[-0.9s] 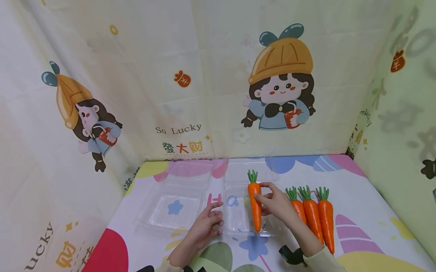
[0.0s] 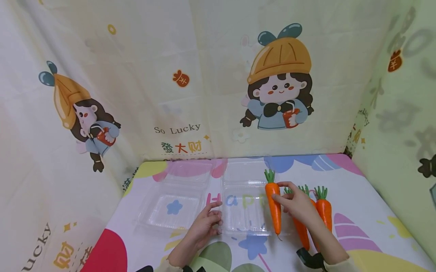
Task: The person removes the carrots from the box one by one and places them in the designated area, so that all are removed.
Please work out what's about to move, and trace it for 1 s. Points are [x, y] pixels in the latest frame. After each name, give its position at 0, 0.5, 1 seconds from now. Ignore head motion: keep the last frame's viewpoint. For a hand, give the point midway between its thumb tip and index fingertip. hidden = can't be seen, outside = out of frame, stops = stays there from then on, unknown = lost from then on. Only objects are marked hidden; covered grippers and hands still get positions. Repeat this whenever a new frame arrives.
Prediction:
orange toy carrot with green leaves: [274, 202] [289, 205] [312, 210]
right hand: [277, 194] [292, 195] [318, 197]

